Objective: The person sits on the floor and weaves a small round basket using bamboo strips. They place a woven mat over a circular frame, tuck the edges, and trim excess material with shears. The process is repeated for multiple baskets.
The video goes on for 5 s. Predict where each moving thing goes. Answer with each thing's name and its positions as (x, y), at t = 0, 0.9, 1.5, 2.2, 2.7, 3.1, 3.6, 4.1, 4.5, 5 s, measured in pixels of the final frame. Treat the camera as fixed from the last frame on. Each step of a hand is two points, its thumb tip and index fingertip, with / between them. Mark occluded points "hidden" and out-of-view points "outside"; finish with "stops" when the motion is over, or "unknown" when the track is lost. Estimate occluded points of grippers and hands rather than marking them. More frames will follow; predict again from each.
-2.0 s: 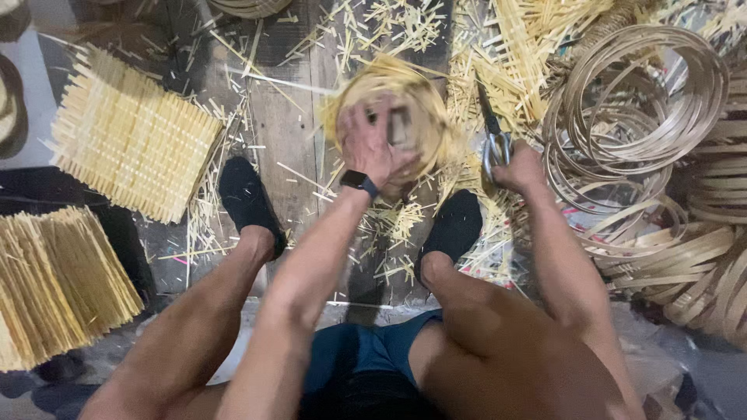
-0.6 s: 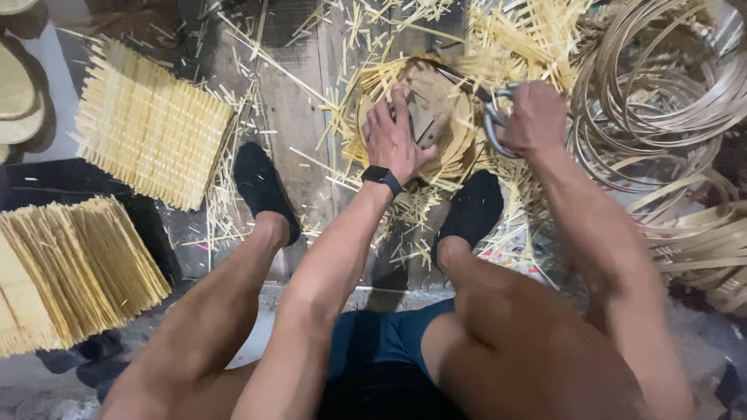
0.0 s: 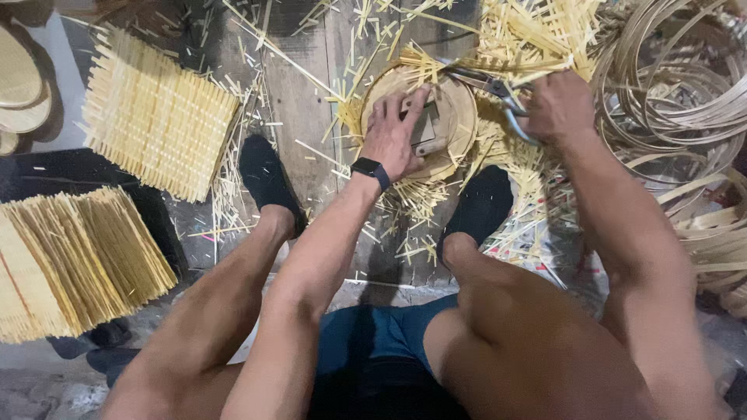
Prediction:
metal shears: (500, 91) (479, 88) (495, 91) (478, 94) (490, 101) (461, 98) (472, 102) (469, 99) (465, 100) (462, 104)
round wooden mold with handle block: (419, 121) (419, 125) (407, 127) (409, 137) (399, 132) (399, 134) (403, 137) (404, 136) (405, 141) (407, 149)
round woven bamboo basket: (418, 121) (419, 124) (407, 127) (409, 136) (399, 132) (399, 133) (403, 136) (404, 136) (405, 141) (407, 149)
left hand: (417, 161)/(424, 86) (422, 162)/(431, 96) (413, 165)/(430, 107) (424, 173)/(431, 129) (428, 165)/(394, 95) (426, 166)/(400, 103) (419, 183)/(423, 113) (419, 175)/(426, 118) (417, 178)/(436, 135) (406, 175)/(437, 159)
right hand: (508, 111)/(550, 101) (486, 103)/(519, 84) (506, 98)/(526, 84) (492, 109)/(533, 89) (511, 117)/(502, 113) (475, 120)/(509, 96) (482, 116)/(514, 93) (495, 105)/(513, 95) (485, 109)/(510, 94) (484, 116)/(508, 96)

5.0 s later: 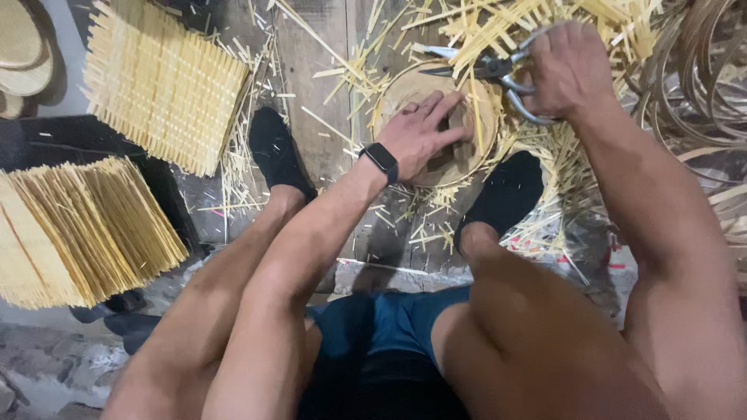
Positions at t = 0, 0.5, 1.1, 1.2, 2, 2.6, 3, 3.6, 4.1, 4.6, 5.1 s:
metal shears: (500, 70) (591, 26) (601, 17) stops
round wooden mold with handle block: (434, 124) (432, 126) (458, 130) (458, 129) (462, 127) (464, 114) (458, 96) (459, 96) (457, 109) (574, 73) (588, 85)
round woven bamboo basket: (434, 124) (432, 126) (458, 130) (458, 129) (463, 125) (464, 113) (458, 95) (459, 94) (444, 87) (395, 88) (395, 82)
left hand: (430, 152)/(467, 136) (436, 160)/(468, 126) (432, 85)/(429, 72) (432, 84)/(427, 70) (455, 69)/(455, 58) (407, 129)/(400, 132) (417, 145)/(415, 152) (426, 146)/(417, 145) (423, 109)/(414, 75) (326, 53)/(339, 84) (440, 118)/(418, 85)
right hand: (524, 86)/(554, 63) (585, 37)/(618, 19) (504, 85)/(510, 82) (505, 83)/(512, 84) (499, 76)/(512, 74) (522, 119)/(527, 121) (516, 122)/(518, 127) (511, 117)/(545, 93) (437, 157)/(500, 91) (555, 111)/(613, 52) (544, 111)/(632, 52)

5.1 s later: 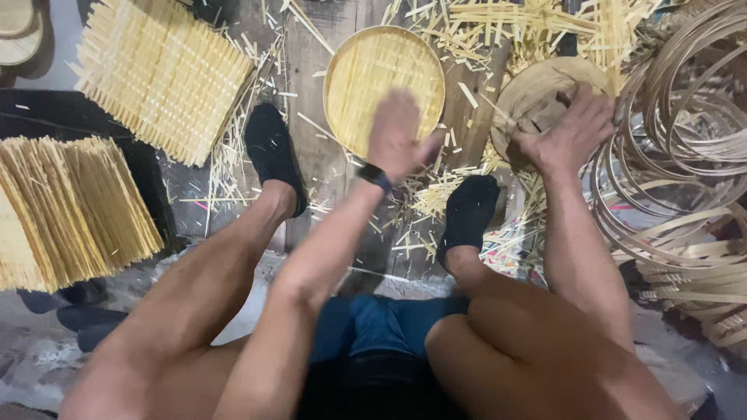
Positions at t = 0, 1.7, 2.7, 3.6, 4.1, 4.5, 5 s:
round wooden mold with handle block: (551, 113) (553, 109) (420, 85) stops
round woven bamboo basket: (384, 92) hidden outside outside outside outside outside
left hand: (424, 128)/(406, 96) outside (317, 27)/(308, 21) outside outside outside outside
right hand: (514, 132)/(587, 87) (521, 122)/(589, 76) (490, 115)/(473, 127) outside outside outside outside

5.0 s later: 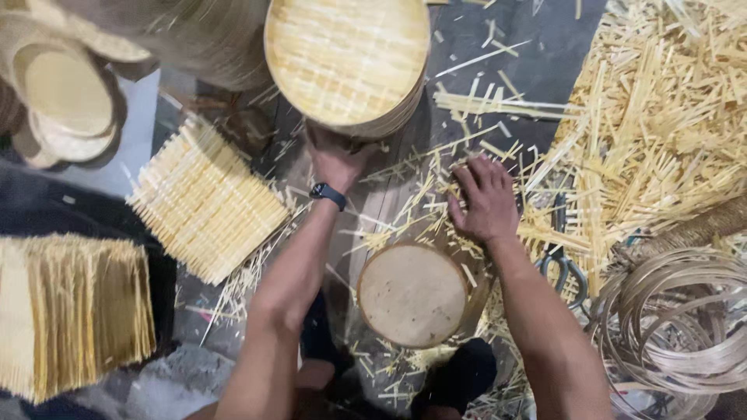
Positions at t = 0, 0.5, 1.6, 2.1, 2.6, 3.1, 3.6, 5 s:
round woven bamboo basket: (347, 52) outside hidden hidden hidden hidden hidden hidden
stack of round woven baskets: (349, 68) outside hidden hidden hidden hidden hidden hidden
square woven bamboo mat: (208, 201) (208, 201) (208, 201) (208, 201) (231, 200) (405, 284) (421, 296) (409, 283)
left hand: (377, 147)/(317, 108) outside (259, 212)/(248, 161) (220, 286)/(211, 249) (259, 256)/(248, 242) (369, 336)/(381, 329) (364, 295)/(361, 279) (458, 276)/(478, 276)
right hand: (451, 195)/(457, 167) (454, 176)/(461, 148) (537, 233)/(533, 201) (534, 405)/(538, 394) (472, 396)/(477, 390) (516, 353)/(496, 341) (467, 326)/(477, 324) (439, 355)/(461, 342)

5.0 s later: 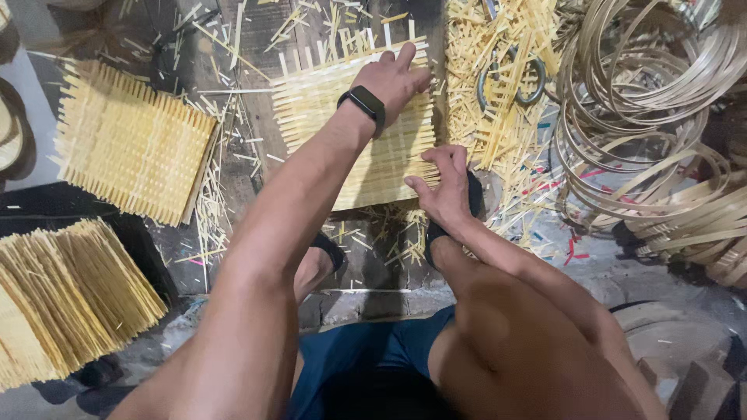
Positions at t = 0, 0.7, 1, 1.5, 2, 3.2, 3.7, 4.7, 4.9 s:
square woven bamboo mat: (356, 126) (361, 130) (362, 131) (356, 118) (375, 144) stops
thin bamboo hoop: hidden hidden hidden (682, 39) (653, 127) (344, 105) (366, 168) (374, 141) (376, 142)
left hand: (402, 95)/(422, 84) (316, 157)/(307, 154) (314, 159)/(306, 150) (311, 145)/(295, 135) (328, 101)/(297, 66) (362, 142)/(353, 120) (266, 126)/(277, 152) (314, 140)/(312, 140) (318, 141)/(316, 142)
right hand: (410, 180)/(425, 157) (420, 144)/(426, 141) (418, 142)/(425, 138) (591, 84)/(634, 69) (730, 107)/(714, 114) (405, 140)/(384, 137) (446, 101)/(453, 137) (432, 135)/(438, 128) (435, 132)/(441, 130)

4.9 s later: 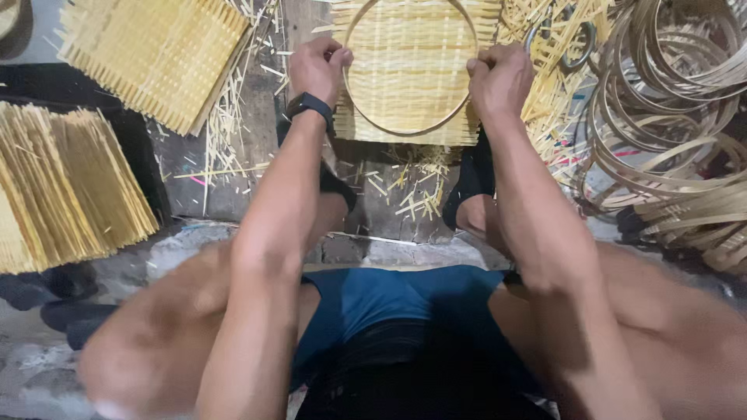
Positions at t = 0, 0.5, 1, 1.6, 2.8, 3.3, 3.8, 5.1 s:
square woven bamboo mat: (411, 64) (411, 64) (411, 64) (419, 54) (412, 62) (409, 71) (423, 64) (444, 27)
thin bamboo hoop: (410, 64) (413, 63) (408, 68) (415, 59) (412, 64) (409, 74) (422, 71) (440, 34)
left hand: (346, 52)/(342, 53) (350, 57)/(342, 54) (345, 60)/(338, 56) outside outside (359, 31)/(353, 37) (401, 5)/(386, 13) (308, 58)/(303, 39)
right hand: (474, 63)/(482, 62) (474, 62)/(481, 60) (467, 69)/(476, 66) (373, 137)/(380, 80) outside (365, 4)/outside (381, 130)/(383, 84) (402, 64)/(437, 2)

